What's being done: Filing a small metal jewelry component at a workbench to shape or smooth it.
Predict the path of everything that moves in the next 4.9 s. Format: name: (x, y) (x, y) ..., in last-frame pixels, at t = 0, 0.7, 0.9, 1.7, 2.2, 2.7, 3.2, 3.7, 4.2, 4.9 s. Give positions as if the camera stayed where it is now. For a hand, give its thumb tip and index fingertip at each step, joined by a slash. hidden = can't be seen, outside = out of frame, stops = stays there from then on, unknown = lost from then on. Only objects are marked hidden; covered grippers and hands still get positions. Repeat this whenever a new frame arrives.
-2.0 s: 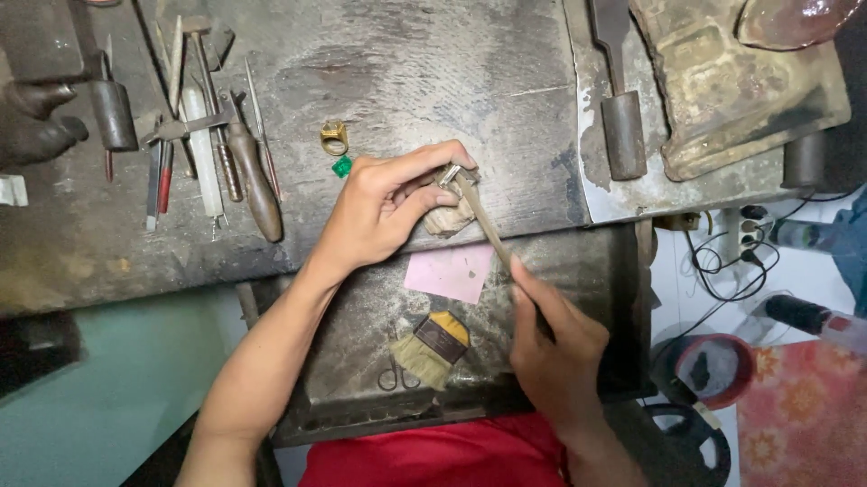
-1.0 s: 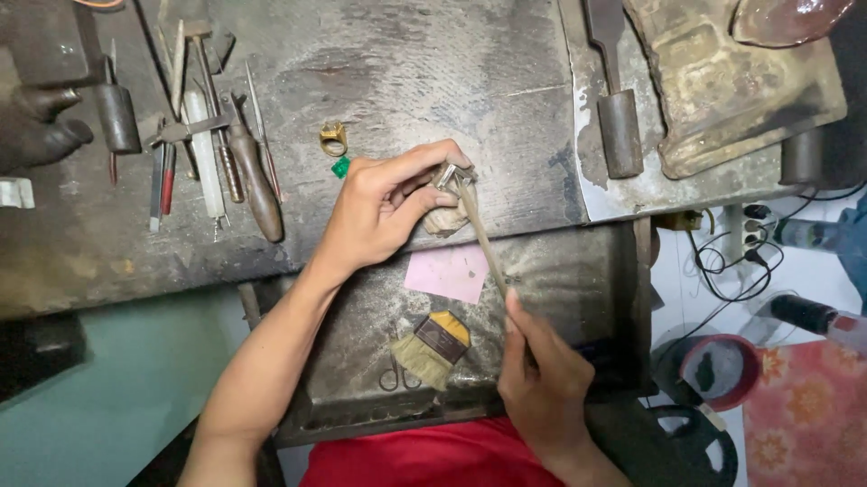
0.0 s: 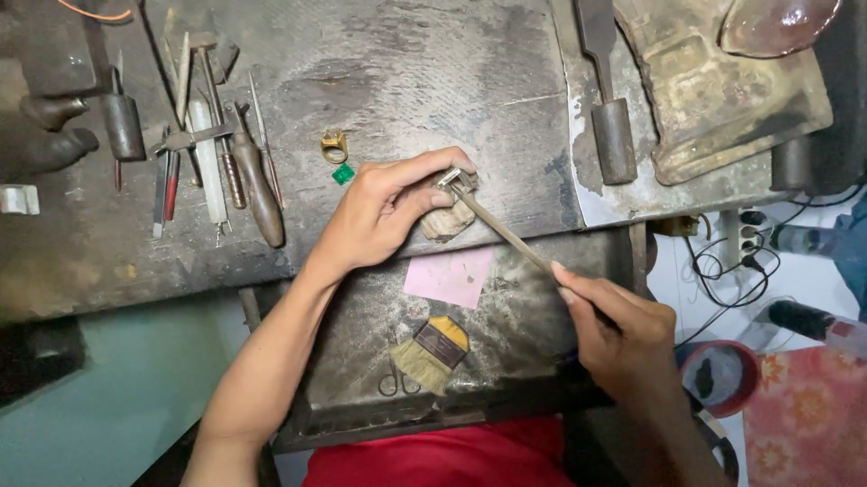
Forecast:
right hand: (567, 293)/(557, 269) (574, 285)/(563, 265) (560, 270)/(548, 248) (577, 290)/(567, 276) (567, 284)/(557, 269) (567, 286)/(557, 265) (576, 295)/(569, 278) (559, 275)/(547, 263) (565, 281)/(554, 267) (546, 293)/(536, 272)

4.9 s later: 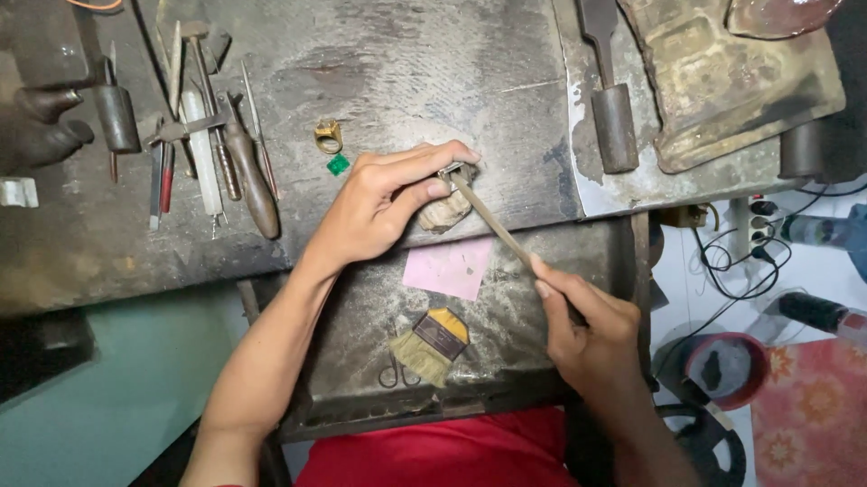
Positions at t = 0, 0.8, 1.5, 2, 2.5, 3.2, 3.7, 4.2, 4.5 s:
long metal hand file: (512, 245) (497, 268) (539, 257) (523, 263) (518, 279) (512, 264) (518, 278) stops
small silver jewelry setting: (455, 173) (456, 175) (477, 180) stops
left hand: (446, 184)/(469, 154) (447, 188)/(463, 150) (462, 182)/(487, 161) (470, 192)/(483, 170) stops
right hand: (544, 284)/(534, 263) (511, 317)/(515, 284) (558, 308)/(560, 281) (538, 305)/(537, 279) (532, 327)/(531, 300) (520, 315)/(525, 281) (528, 332)/(532, 301) stops

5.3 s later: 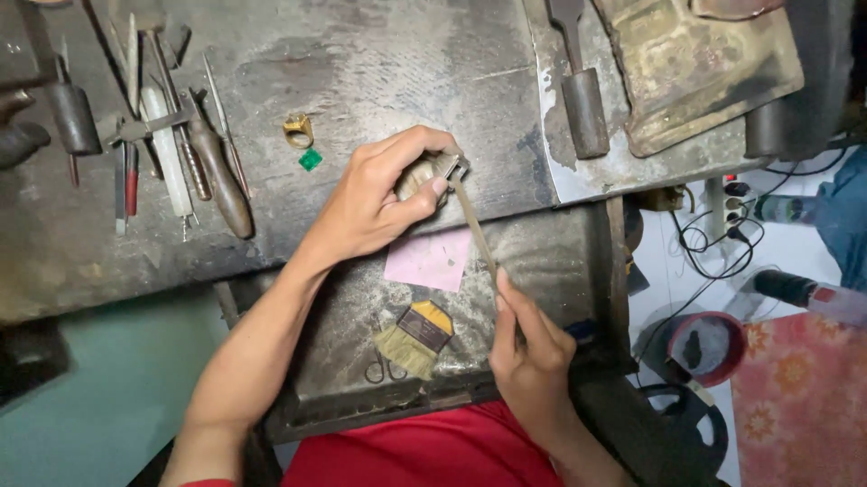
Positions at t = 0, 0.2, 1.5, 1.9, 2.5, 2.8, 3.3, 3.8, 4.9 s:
long metal hand file: (488, 257) (487, 256) (473, 264) (475, 250) (518, 267) (509, 261) (503, 256) (504, 244) (529, 231)
right hand: (497, 308)/(502, 275) (496, 300)/(497, 271) (476, 317)/(475, 287) (479, 300)/(477, 272) (533, 310)/(542, 279) (526, 305)/(527, 277) (523, 302)/(520, 273) (518, 283)/(515, 252) (558, 271)/(552, 238)

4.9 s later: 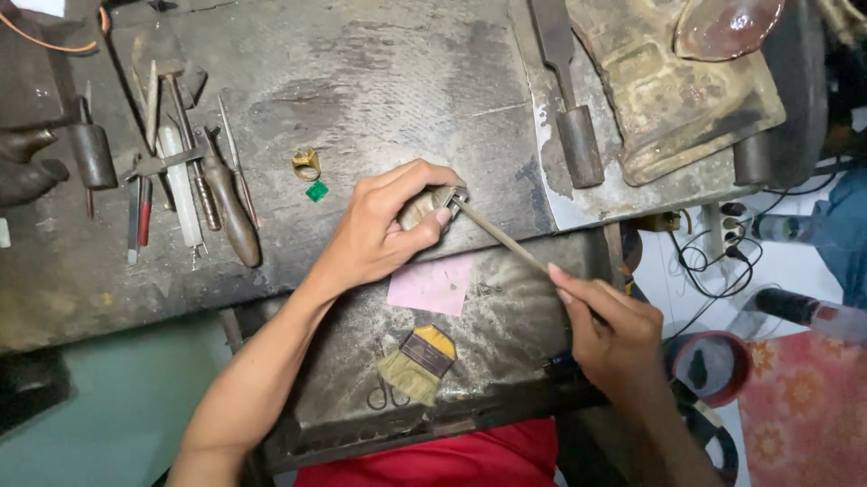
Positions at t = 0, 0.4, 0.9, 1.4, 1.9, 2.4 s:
long metal hand file: (530, 258) (543, 238) (553, 240) (539, 253) (537, 266) (487, 273)
small silver jewelry setting: (455, 200) (453, 203) (455, 203) (455, 202) (459, 201) (397, 182)
left hand: (445, 209)/(456, 189) (446, 209)/(458, 187) (445, 209)/(459, 188) (445, 210)/(461, 189) (450, 210)/(463, 189) (403, 199)/(410, 153)
right hand: (559, 298)/(552, 265) (599, 274)/(574, 245) (603, 269)/(584, 249) (590, 287)/(570, 265) (578, 303)/(567, 276) (518, 328)/(515, 298)

